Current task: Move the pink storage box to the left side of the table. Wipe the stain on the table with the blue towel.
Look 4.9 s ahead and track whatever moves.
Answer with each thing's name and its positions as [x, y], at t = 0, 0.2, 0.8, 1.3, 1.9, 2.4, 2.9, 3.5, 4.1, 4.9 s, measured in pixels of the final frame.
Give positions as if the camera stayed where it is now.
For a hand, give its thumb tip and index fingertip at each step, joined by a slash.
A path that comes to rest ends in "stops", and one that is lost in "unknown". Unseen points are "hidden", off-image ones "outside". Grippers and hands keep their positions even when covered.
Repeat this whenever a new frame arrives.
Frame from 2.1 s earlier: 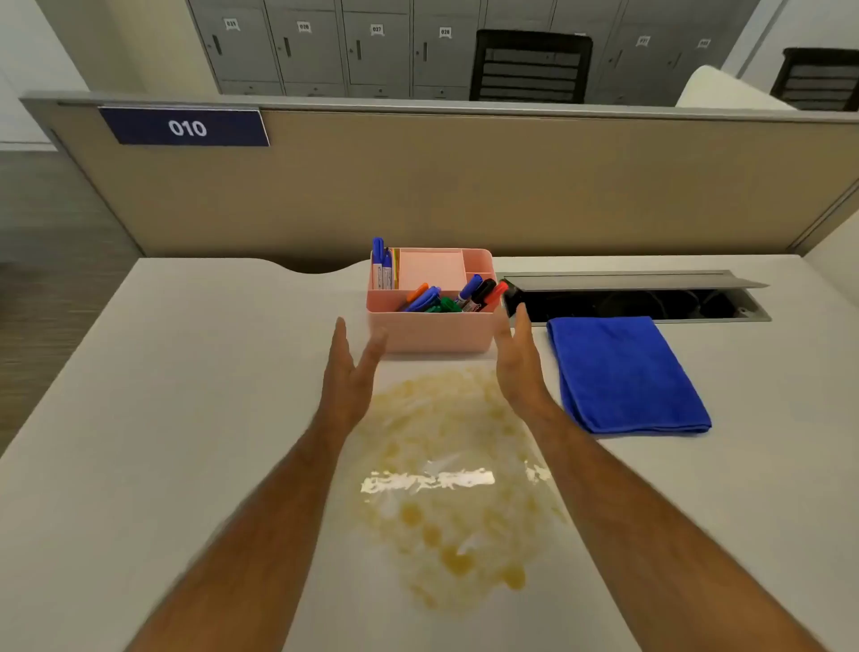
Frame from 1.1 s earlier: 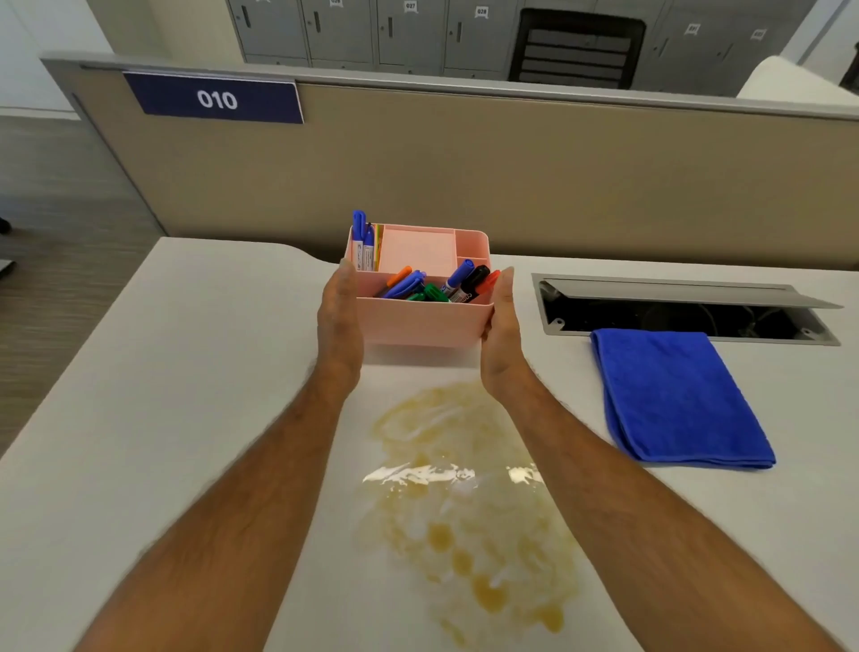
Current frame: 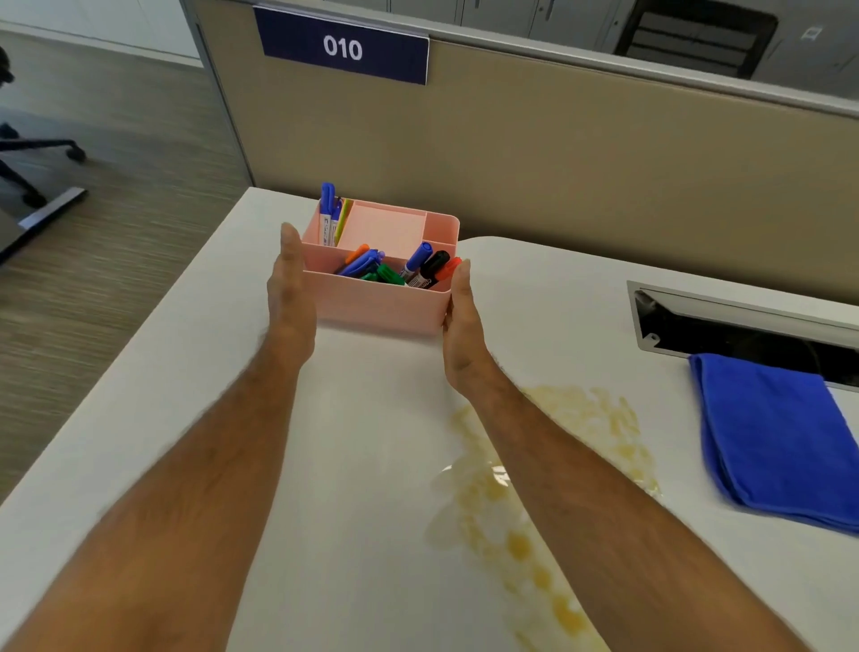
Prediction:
blue towel: [780, 441] [780, 441] [780, 441] [780, 441] [771, 439] [668, 372] [637, 447] [646, 439] [588, 412] [550, 423]
left hand: [288, 228]/[316, 239] [289, 225]/[316, 238] [386, 313]/[333, 304] [451, 475]/[398, 390] [448, 469]/[397, 390] [447, 469]/[396, 389] [448, 457]/[397, 390] [441, 437]/[402, 366] stops
right hand: [454, 262]/[428, 260] [453, 264]/[435, 262] [565, 317]/[574, 307] [708, 448]/[740, 424] [732, 442]/[731, 436] [752, 415]/[730, 390] [690, 470]/[691, 461] [614, 396]/[631, 366] [547, 374]/[558, 339] [506, 407]/[498, 366]

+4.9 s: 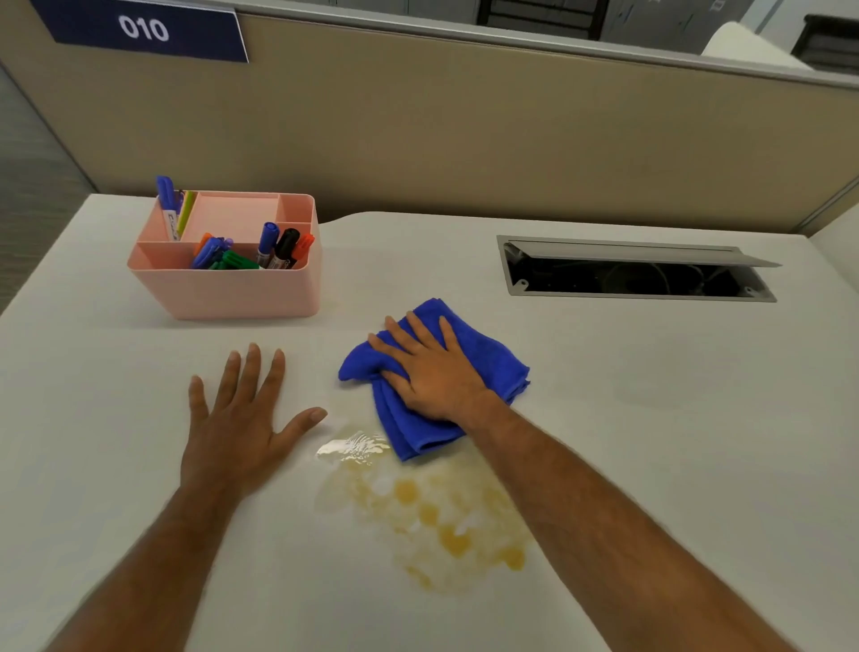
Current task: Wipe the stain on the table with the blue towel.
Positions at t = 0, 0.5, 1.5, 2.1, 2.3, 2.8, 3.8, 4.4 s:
blue towel: [436, 378] [554, 377] [362, 402] [407, 396] [454, 392] [555, 407] [401, 455] [379, 470]
left hand: [312, 408]/[273, 350] [313, 408]/[274, 351] [268, 407]/[233, 362] [273, 410]/[233, 362] [275, 409]/[234, 363] [276, 410]/[235, 364] [268, 450]/[231, 396] [265, 459]/[232, 403]
right hand: [385, 370]/[375, 333] [505, 351]/[508, 320] [307, 376]/[319, 339] [357, 377]/[368, 335] [409, 368]/[419, 331] [519, 369]/[525, 343] [352, 412]/[364, 375] [324, 457]/[332, 404]

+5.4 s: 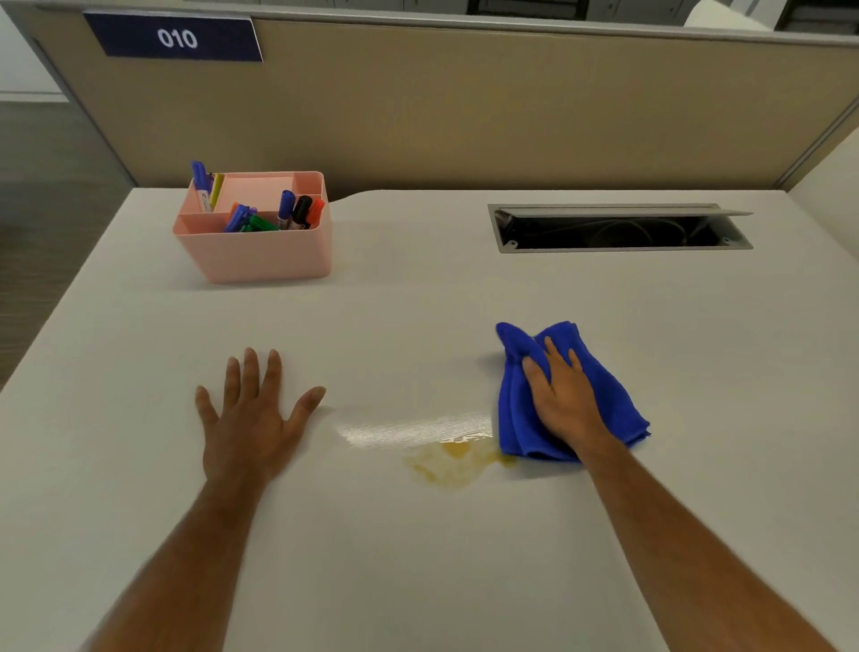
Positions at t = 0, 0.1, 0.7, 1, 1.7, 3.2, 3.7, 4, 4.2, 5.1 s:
blue towel: [565, 395] [568, 408] [446, 431] [406, 433] [531, 414] hidden hidden hidden [436, 463] [441, 480]
right hand: [528, 361]/[538, 343] [528, 372]/[536, 360] [401, 392]/[409, 366] [350, 418]/[359, 382] [487, 393]/[496, 357] unknown

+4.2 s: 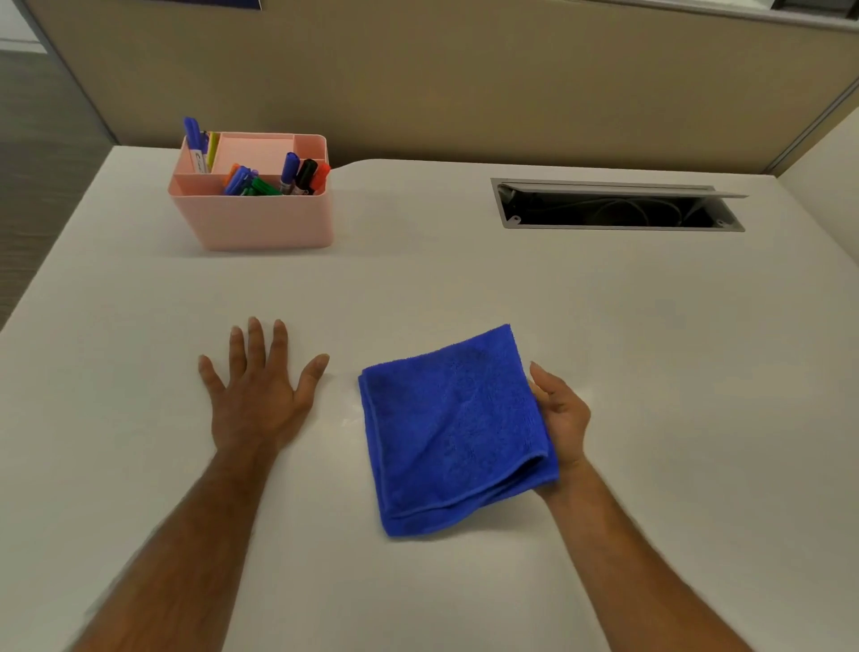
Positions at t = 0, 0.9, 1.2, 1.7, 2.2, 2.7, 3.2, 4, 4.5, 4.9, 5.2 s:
blue towel: [456, 430] [455, 447] [450, 442] [419, 392] [400, 310] [414, 271] [438, 314] [456, 428] [475, 434] [475, 375] [448, 319]
left hand: [318, 359]/[273, 323] [315, 357]/[273, 322] [314, 357]/[273, 322] [314, 336]/[280, 303] [320, 305]/[294, 280] stops
right hand: [505, 363]/[511, 376] [377, 495]/[380, 394] [372, 471]/[366, 401] [343, 400]/[341, 348] [334, 310]/[337, 269] [356, 264]/[366, 232] [376, 308]/[381, 273] [384, 443]/[376, 391] [406, 449]/[394, 398] [409, 380]/[401, 338] [388, 322]/[385, 283]

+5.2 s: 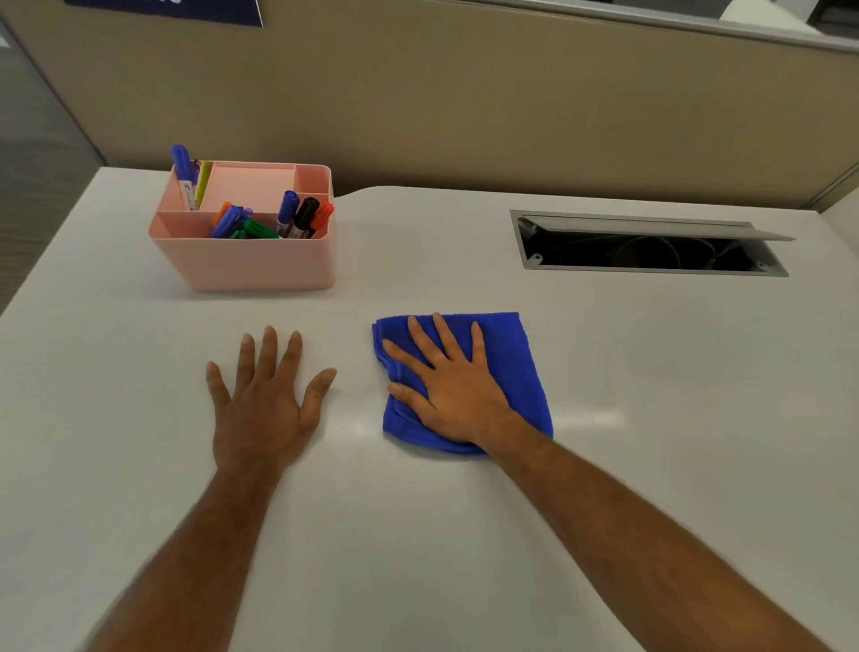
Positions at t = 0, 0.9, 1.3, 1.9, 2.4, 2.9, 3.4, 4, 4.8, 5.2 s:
blue towel: [462, 382] [510, 332] [533, 381] [537, 483] [578, 544] [610, 498] [563, 396] [542, 319] [620, 393] [619, 480]
left hand: [323, 372]/[290, 331] [323, 371]/[292, 333] [322, 372]/[290, 335] [321, 374]/[291, 338] [323, 376]/[290, 341] [380, 363]/[345, 318] [387, 361]/[353, 318] [387, 361]/[354, 317] [385, 360]/[353, 320] [383, 365]/[356, 324]
right hand: [394, 385]/[391, 337] [450, 324]/[453, 286] [466, 373]/[469, 327] [457, 479]/[455, 417] [491, 544]/[481, 476] [526, 490]/[513, 429] [494, 393]/[487, 344] [480, 313]/[479, 277] [554, 379]/[550, 336] [541, 461]/[533, 407]

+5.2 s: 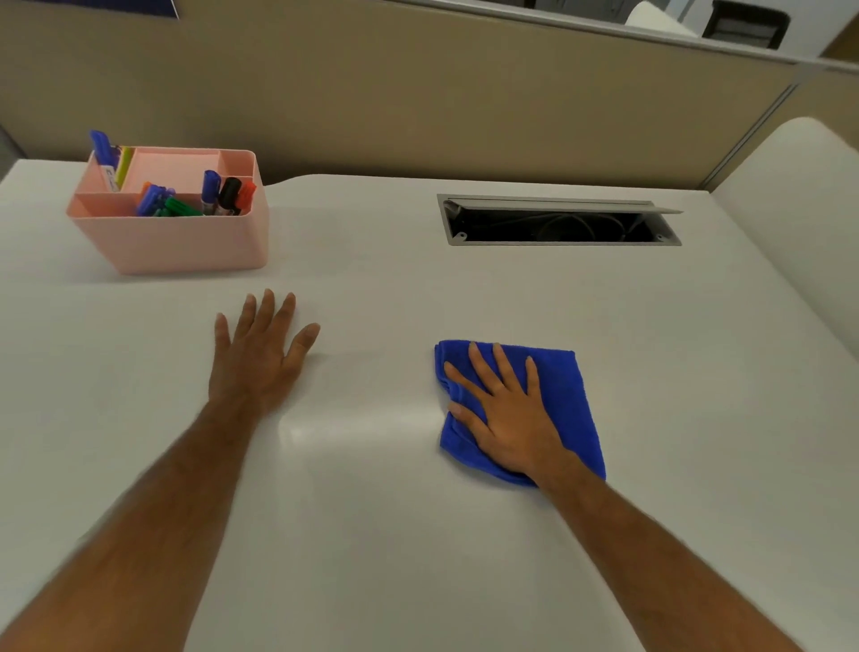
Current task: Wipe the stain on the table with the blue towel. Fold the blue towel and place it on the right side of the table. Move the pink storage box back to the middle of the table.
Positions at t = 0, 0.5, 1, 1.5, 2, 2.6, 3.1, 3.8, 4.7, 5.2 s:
pink storage box with markers: [174, 211] [174, 211] [174, 211] [174, 211] [174, 211] [174, 211] [174, 211] [174, 211] [194, 218] [307, 195]
blue towel: [519, 411] [404, 528] [403, 434] [477, 358] [566, 285] stops
left hand: [308, 329]/[286, 297] [315, 345]/[301, 310] [373, 336]/[370, 371] [444, 316]/[445, 297] [517, 291]/[531, 247] [536, 270]/[505, 247] [489, 228]/[452, 198] [126, 126]/[91, 121] [49, 180]/[87, 192] [202, 150]/[234, 165]
right hand: [456, 403]/[452, 361] [335, 516]/[312, 479] [425, 438]/[423, 454] [530, 337]/[504, 325] [584, 279]/[575, 253] [592, 277]/[598, 248] [509, 218]/[525, 199] [246, 148]/[273, 159] [214, 170]/[237, 192] [356, 153]/[340, 171]

